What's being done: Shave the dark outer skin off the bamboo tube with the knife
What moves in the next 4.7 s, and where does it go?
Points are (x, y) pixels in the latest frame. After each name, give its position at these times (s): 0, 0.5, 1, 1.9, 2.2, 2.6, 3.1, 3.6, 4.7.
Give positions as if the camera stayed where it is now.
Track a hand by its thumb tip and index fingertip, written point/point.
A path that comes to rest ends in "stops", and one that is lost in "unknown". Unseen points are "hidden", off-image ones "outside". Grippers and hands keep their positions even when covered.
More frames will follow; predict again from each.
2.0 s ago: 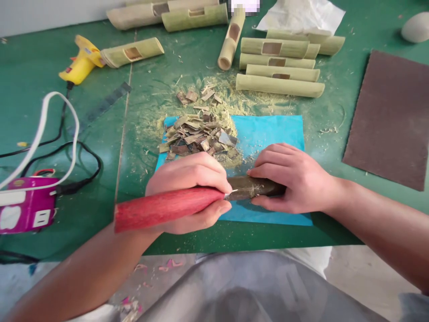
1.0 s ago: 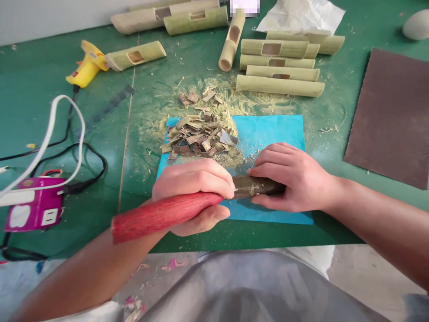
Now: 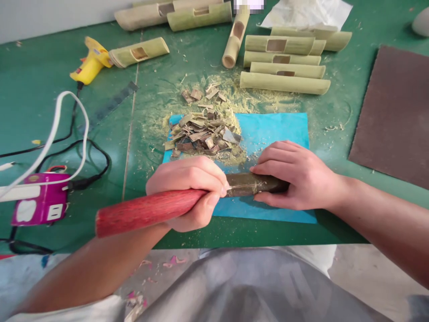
red-handled carving knife: (164, 206) (166, 211) (176, 213) (171, 210) (186, 208) (191, 208) (195, 209) (194, 180) (199, 200)
left hand: (224, 187)/(225, 199) (223, 188)/(227, 202) (230, 188)/(233, 203) (228, 189)/(230, 201) (242, 201)/(242, 199) (246, 207)/(244, 201) (246, 198)/(245, 198) (244, 182)/(238, 179) (246, 206)/(252, 195)

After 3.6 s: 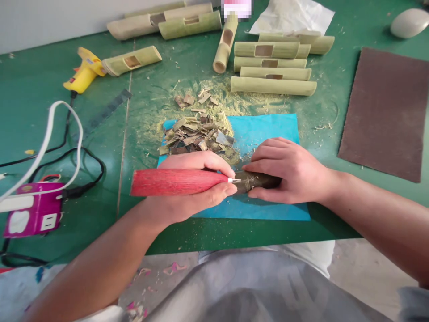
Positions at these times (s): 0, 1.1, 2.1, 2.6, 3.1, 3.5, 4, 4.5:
red-handled carving knife: (186, 182) (191, 202) (179, 218) (186, 207) (189, 218) (167, 212) (194, 207) (169, 227)
left hand: (236, 183)/(231, 180) (237, 205)/(243, 195) (225, 198)/(235, 205) (235, 203)/(237, 197) (234, 199)/(241, 205) (222, 196)/(226, 201) (243, 214)/(244, 197) (221, 200)/(229, 210)

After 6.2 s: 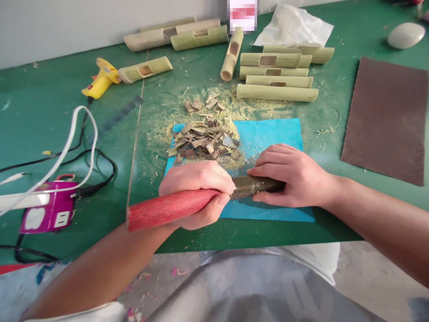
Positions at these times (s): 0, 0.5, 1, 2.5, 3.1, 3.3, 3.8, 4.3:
red-handled carving knife: (181, 205) (178, 210) (173, 199) (174, 209) (177, 183) (173, 167) (191, 166) (192, 164)
left hand: (230, 190)/(233, 199) (228, 191)/(231, 204) (225, 190)/(227, 196) (224, 196)/(226, 202) (225, 183)/(225, 185) (204, 171)/(217, 175) (206, 163)/(222, 169) (203, 158)/(225, 166)
right hand: (253, 198)/(250, 178) (253, 198)/(250, 178) (253, 199)/(250, 178) (256, 198)/(237, 172) (259, 203)/(237, 181) (259, 206)/(237, 182) (259, 212)/(235, 188) (259, 211)/(236, 189)

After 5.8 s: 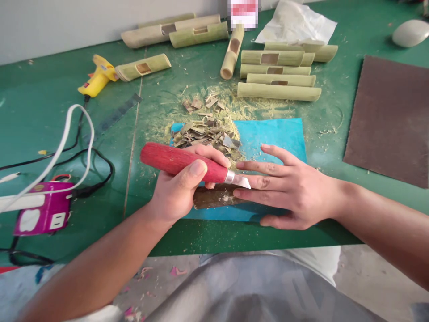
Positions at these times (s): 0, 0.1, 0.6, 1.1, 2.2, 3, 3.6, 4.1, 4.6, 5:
red-handled carving knife: (194, 167) (194, 167) (194, 167) (170, 167) (203, 207) (205, 216) (170, 229) (184, 215) (188, 220) (165, 227)
dark-skinned bamboo tube: (239, 195) (239, 195) (239, 195) (237, 193) (247, 188) (249, 188) (241, 191) (243, 190) (244, 190) (239, 191)
left hand: (208, 164)/(226, 170) (208, 164)/(226, 170) (205, 162)/(227, 170) (179, 157)/(204, 168) (247, 222)/(244, 198) (244, 211)/(249, 205) (221, 208)/(224, 213) (233, 205)/(237, 204) (240, 204)/(239, 209) (225, 199)/(227, 210)
right hand: (261, 218)/(237, 195) (261, 218)/(237, 195) (261, 217)/(237, 195) (263, 215)/(239, 193) (256, 200)/(251, 179) (255, 199)/(252, 181) (256, 199)/(251, 180) (256, 198)/(250, 179) (247, 200)/(251, 183) (247, 200)/(253, 186)

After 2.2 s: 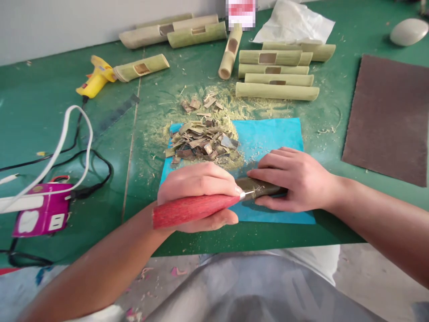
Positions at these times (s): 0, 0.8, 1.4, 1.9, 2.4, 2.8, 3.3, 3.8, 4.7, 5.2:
red-handled carving knife: (201, 207) (203, 216) (168, 229) (181, 215) (186, 221) (163, 228) (182, 215) (179, 211) (205, 211) (185, 229)
left hand: (245, 221)/(242, 198) (243, 210)/(247, 205) (219, 208)/(222, 212) (231, 205)/(235, 204) (238, 203)/(237, 209) (224, 199)/(225, 210) (239, 200)/(235, 204) (244, 217)/(232, 201) (250, 225)/(248, 202) (232, 207)/(238, 213)
right hand: (255, 200)/(250, 179) (254, 198)/(250, 181) (255, 198)/(250, 180) (255, 198)/(249, 179) (245, 199)/(250, 183) stops

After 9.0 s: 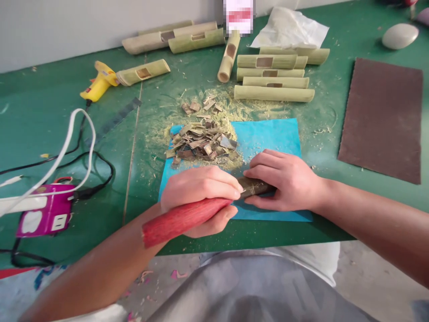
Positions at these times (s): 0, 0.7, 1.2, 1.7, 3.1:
red-handled carving knife: (192, 216) (207, 217) (207, 219) (177, 234) (203, 227)
left hand: (238, 206)/(241, 202) (251, 220)/(253, 204) (247, 215)/(251, 208) (223, 213)/(228, 214) (226, 212)/(242, 206)

